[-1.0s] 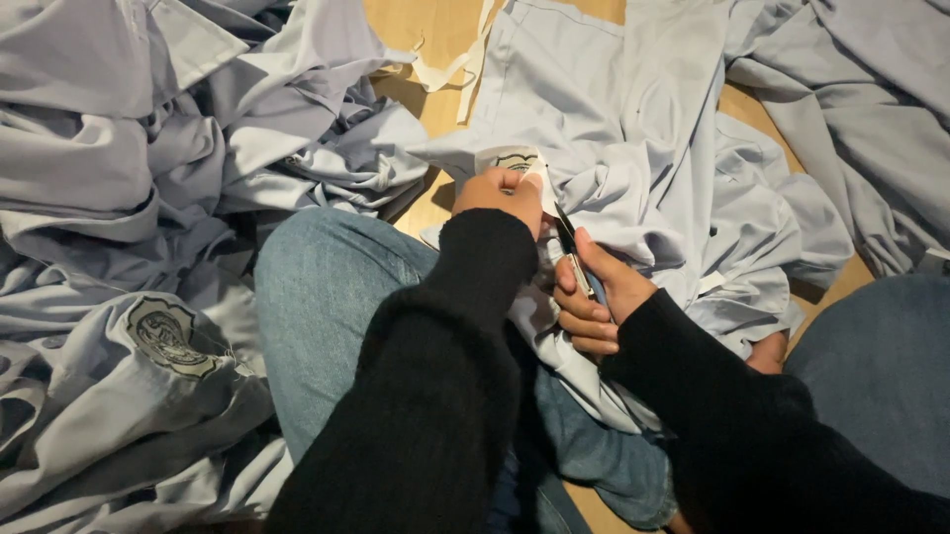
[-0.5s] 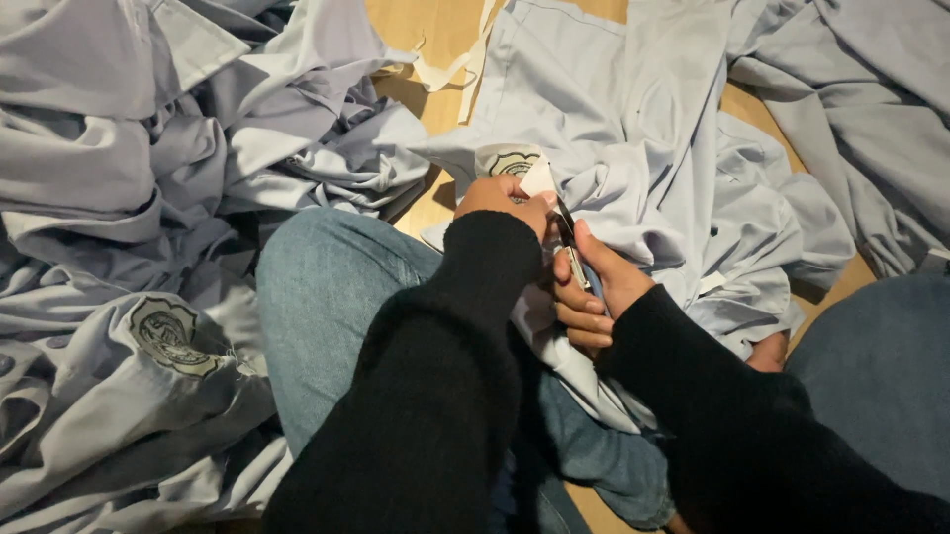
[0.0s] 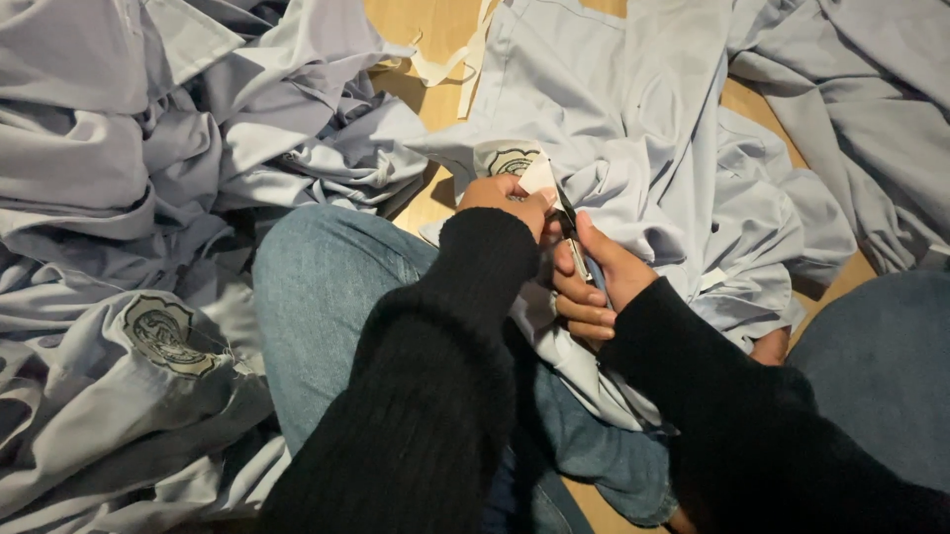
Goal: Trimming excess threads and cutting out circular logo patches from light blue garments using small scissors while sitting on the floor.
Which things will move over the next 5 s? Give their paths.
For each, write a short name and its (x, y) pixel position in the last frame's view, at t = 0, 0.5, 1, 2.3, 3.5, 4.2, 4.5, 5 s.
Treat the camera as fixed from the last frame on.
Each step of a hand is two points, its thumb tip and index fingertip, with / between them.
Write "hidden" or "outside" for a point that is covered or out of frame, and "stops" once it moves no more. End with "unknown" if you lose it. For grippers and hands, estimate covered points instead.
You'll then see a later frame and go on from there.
left hand: (549, 198)/(541, 203) (543, 200)/(541, 205) (547, 202)/(545, 203) (554, 211)/(551, 218) (549, 184)/(543, 183) (540, 193)/(531, 192) (542, 194)/(535, 191) (543, 186)/(531, 180)

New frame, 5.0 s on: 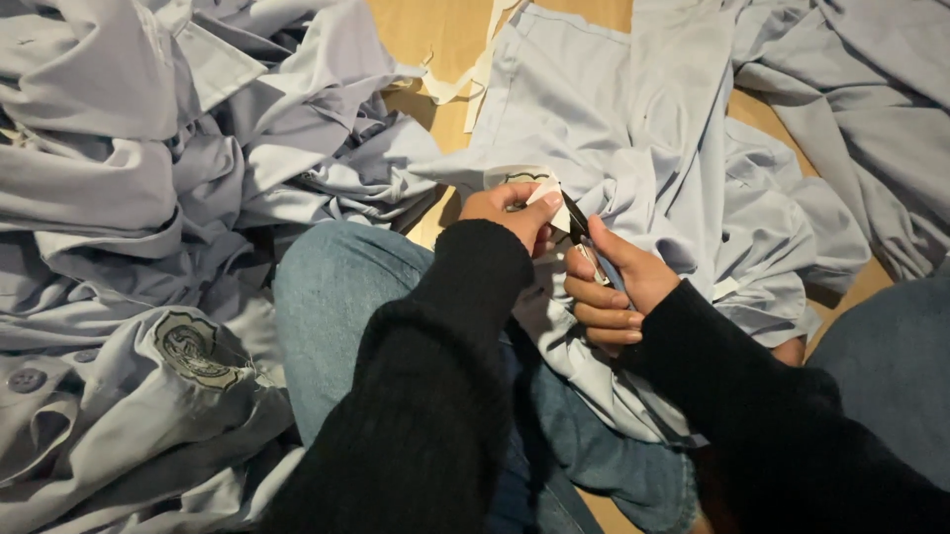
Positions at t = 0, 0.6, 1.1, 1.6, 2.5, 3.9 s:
left hand: (553, 201)/(540, 195) (554, 203)/(543, 194) (556, 206)/(551, 198) (560, 212)/(549, 205) (563, 215)/(549, 207) (551, 218)/(542, 214)
right hand: (595, 217)/(588, 273) (591, 216)/(576, 271) (591, 220)/(574, 275) (585, 218)/(568, 273) (588, 224)/(573, 281) (587, 226)/(576, 283)

